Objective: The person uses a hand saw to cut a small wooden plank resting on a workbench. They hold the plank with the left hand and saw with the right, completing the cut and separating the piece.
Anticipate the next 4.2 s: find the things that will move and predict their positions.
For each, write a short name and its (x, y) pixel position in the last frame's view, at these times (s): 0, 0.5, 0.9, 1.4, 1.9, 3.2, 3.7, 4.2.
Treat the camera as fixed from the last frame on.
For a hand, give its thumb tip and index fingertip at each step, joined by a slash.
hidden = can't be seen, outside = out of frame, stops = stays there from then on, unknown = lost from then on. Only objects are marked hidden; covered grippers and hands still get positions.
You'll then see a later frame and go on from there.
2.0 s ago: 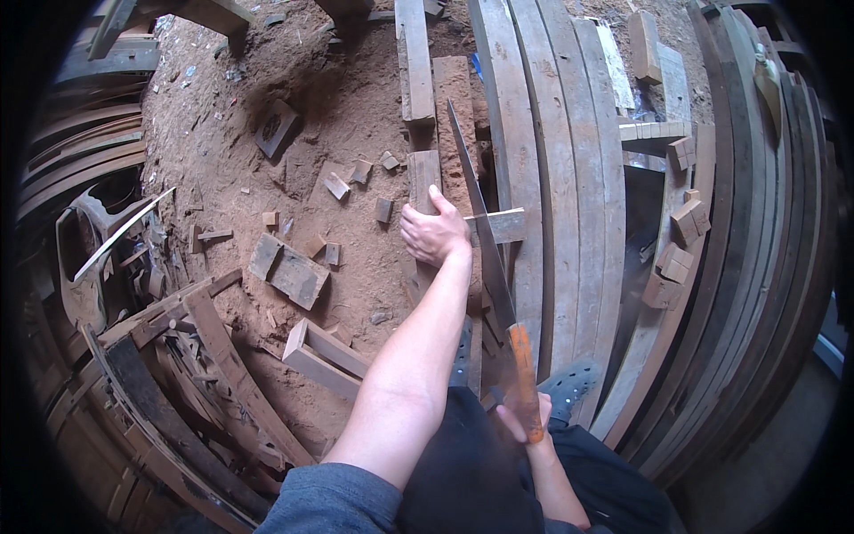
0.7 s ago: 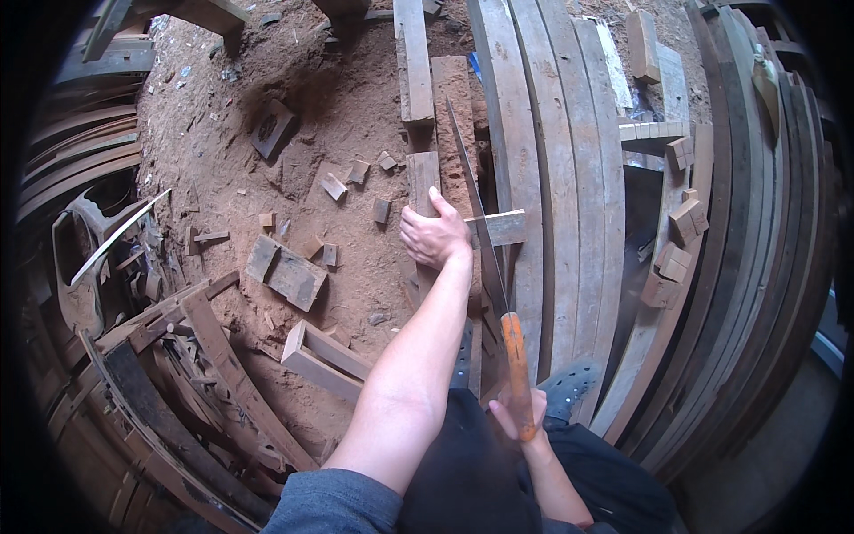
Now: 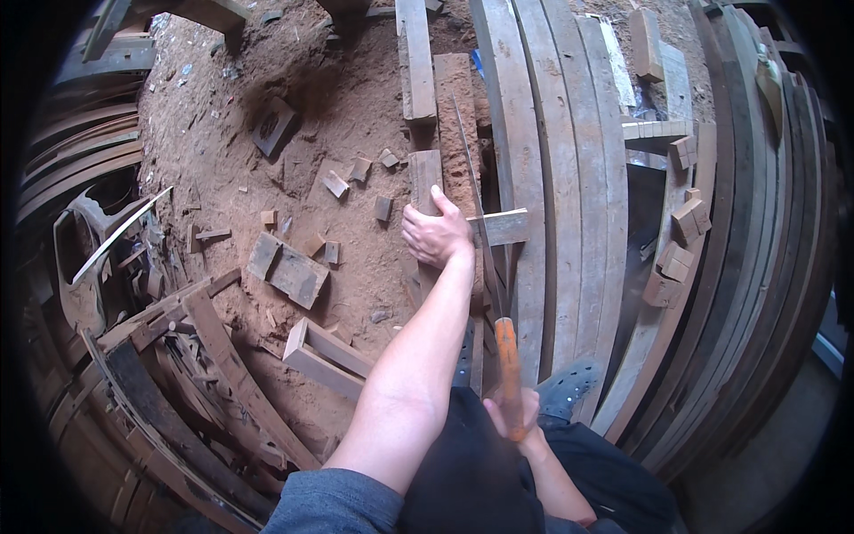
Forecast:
hand saw with orange handle: (496, 298) (497, 292) (507, 325) (510, 319) (510, 329) (503, 299) (505, 292) (506, 303)
right hand: (488, 400)/(498, 404) (487, 397)/(497, 401) (498, 439)/(511, 443) (502, 441)/(518, 443) (502, 452)/(519, 456) (500, 424)/(514, 426) (508, 416)/(522, 420) (503, 422)/(517, 426)

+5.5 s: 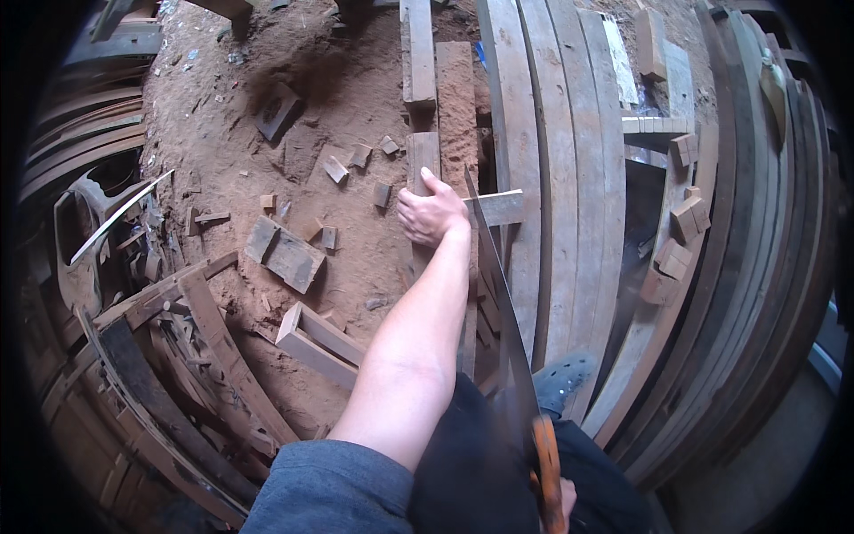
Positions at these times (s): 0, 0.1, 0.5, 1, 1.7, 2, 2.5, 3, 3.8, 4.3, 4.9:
hand saw with orange handle: (522, 374) (530, 394) (533, 393) (531, 389) (517, 347) (525, 370) (529, 392) (528, 407) (514, 351) (511, 337) (516, 325)
right hand: (520, 485)/(526, 481) (528, 496)/(532, 490) (522, 489)/(531, 481) (521, 499)/(531, 491) (514, 470)/(526, 467) (516, 503)/(529, 484) (512, 496)/(516, 475) (527, 499)/(528, 492) (520, 469)/(520, 471) (501, 466)/(513, 464) (518, 451)/(529, 451)

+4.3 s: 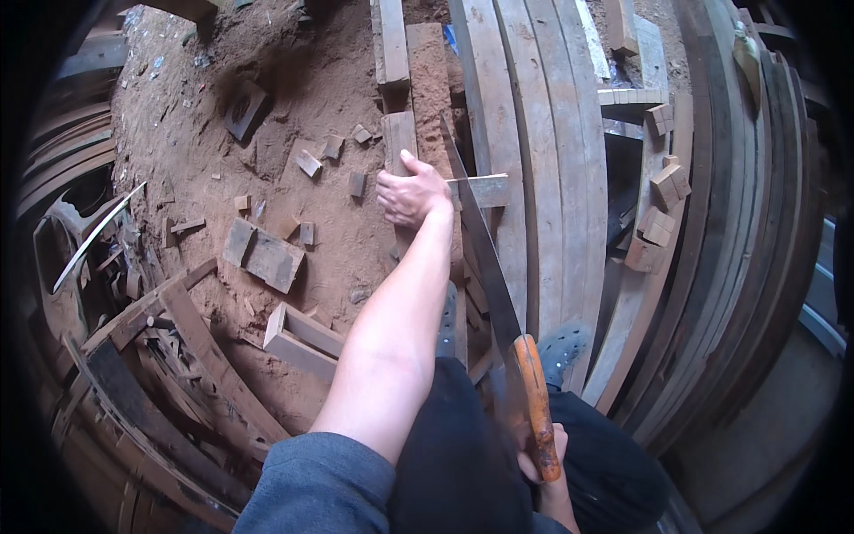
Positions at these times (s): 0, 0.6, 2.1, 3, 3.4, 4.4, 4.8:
hand saw with orange handle: (504, 314) (509, 301) (494, 318) (514, 343) (542, 392) (530, 381) (528, 386)
small thin gray wooden plank: (478, 192) (468, 178) (474, 180) (473, 183) (472, 181) stops
right hand: (510, 447)/(521, 444) (525, 429)/(537, 428) (511, 447)/(523, 442) (527, 458)/(538, 457) (549, 499)/(556, 484) (532, 476)/(536, 469) (533, 488)/(545, 486)

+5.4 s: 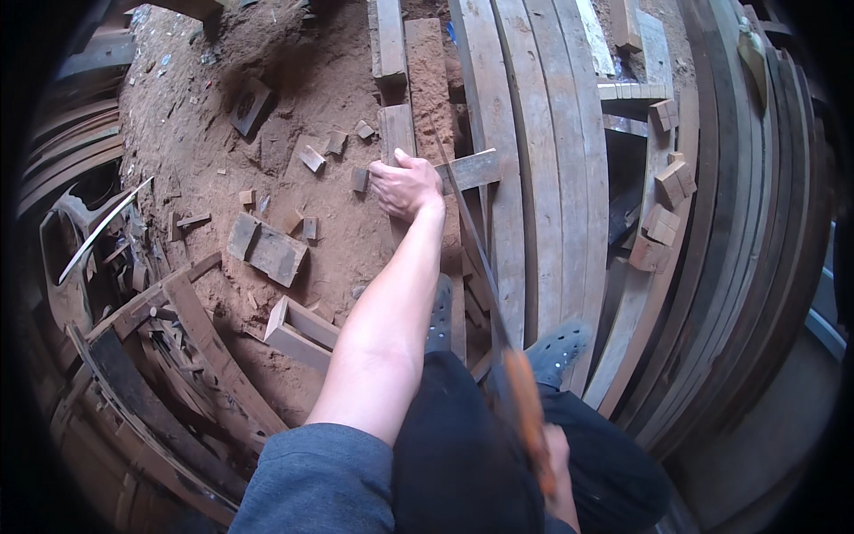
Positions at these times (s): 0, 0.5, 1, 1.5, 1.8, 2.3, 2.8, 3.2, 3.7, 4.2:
hand saw with orange handle: (499, 327) (484, 300) (488, 296) (499, 301) (494, 301) (482, 311) (488, 292) (488, 284) (556, 246) (538, 252)
small thin gray wooden plank: (466, 172) (464, 168) (465, 171) (469, 184) (468, 185) (469, 187) (470, 187) (471, 187) (470, 189) (450, 185)
right hand: (511, 457)/(522, 454) (499, 441)/(510, 440) (511, 437)/(516, 431) (513, 431)/(521, 431) (512, 438)/(514, 435) (482, 445)/(486, 438) (492, 442)/(500, 436) (490, 441)/(501, 435) (558, 450)/(589, 435) (602, 436)/(625, 402)

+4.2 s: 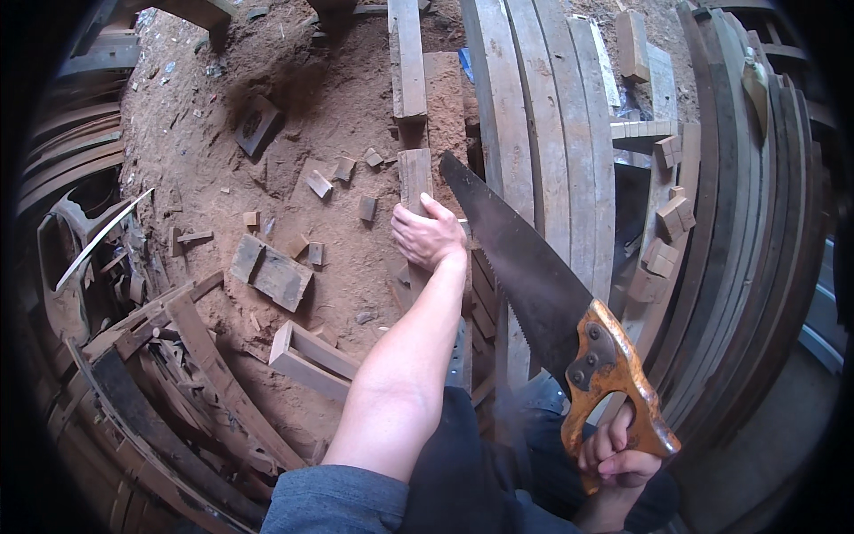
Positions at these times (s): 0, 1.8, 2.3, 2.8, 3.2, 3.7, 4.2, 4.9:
hand saw with orange handle: (555, 307) (544, 320) (521, 315) (517, 313) (508, 320) (500, 320) (497, 308) (501, 293)
small thin gray wooden plank: (466, 228) (479, 236) (486, 229) (487, 229) (488, 229) (486, 229) (484, 220) (487, 202)
left hand: (424, 196)/(401, 209) (422, 201)/(401, 213) (422, 196)/(399, 208) (423, 195)/(400, 208) (422, 196)/(400, 207) (422, 195)/(399, 207) (422, 184)/(397, 202) (418, 165)/(396, 191)
right hand: (606, 466)/(627, 438) (557, 487)/(577, 473) (526, 465)/(538, 459) (520, 464)/(535, 456) (510, 464)/(523, 458) (494, 441)/(504, 439) (494, 428)/(503, 427) (500, 420)/(508, 418)

